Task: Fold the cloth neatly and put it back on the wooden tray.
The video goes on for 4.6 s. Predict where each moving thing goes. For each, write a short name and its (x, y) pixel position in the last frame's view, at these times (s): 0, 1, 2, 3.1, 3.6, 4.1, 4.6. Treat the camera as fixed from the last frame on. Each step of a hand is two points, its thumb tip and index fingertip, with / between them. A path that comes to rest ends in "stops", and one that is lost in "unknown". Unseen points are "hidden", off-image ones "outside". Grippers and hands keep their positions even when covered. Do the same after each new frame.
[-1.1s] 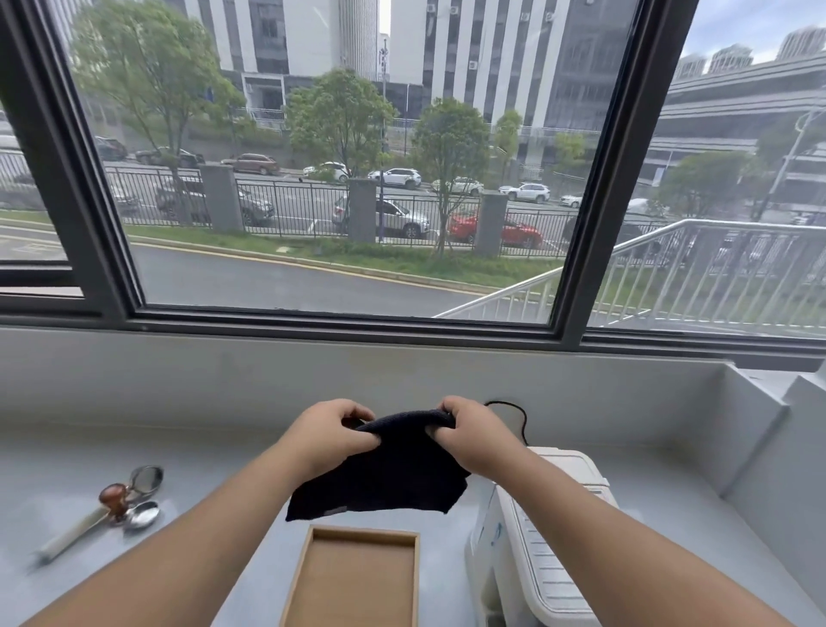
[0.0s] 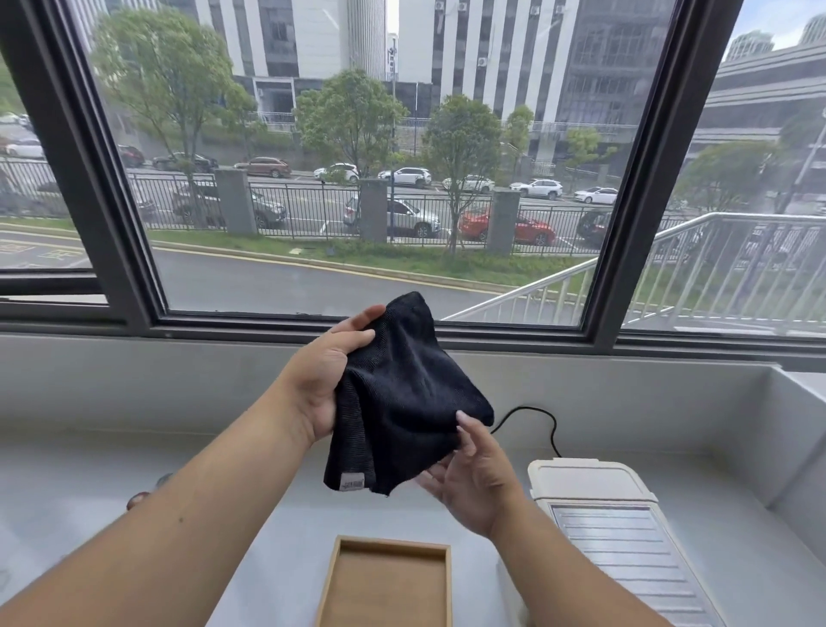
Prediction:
dark navy cloth: (400, 394) (389, 460) (390, 458) (403, 465) (394, 466) (385, 537) (383, 589)
left hand: (374, 338)/(390, 309) (314, 412)/(335, 412) (324, 422)/(311, 435) (370, 426)/(361, 436) (368, 453)/(365, 441) (359, 531)/(361, 511) (360, 581)/(362, 557)
right hand: (442, 417)/(419, 424) (469, 409)/(446, 418) (460, 417)/(466, 429) (417, 441)/(408, 423) (419, 465)/(408, 432) (422, 540)/(410, 521) (415, 588)/(402, 567)

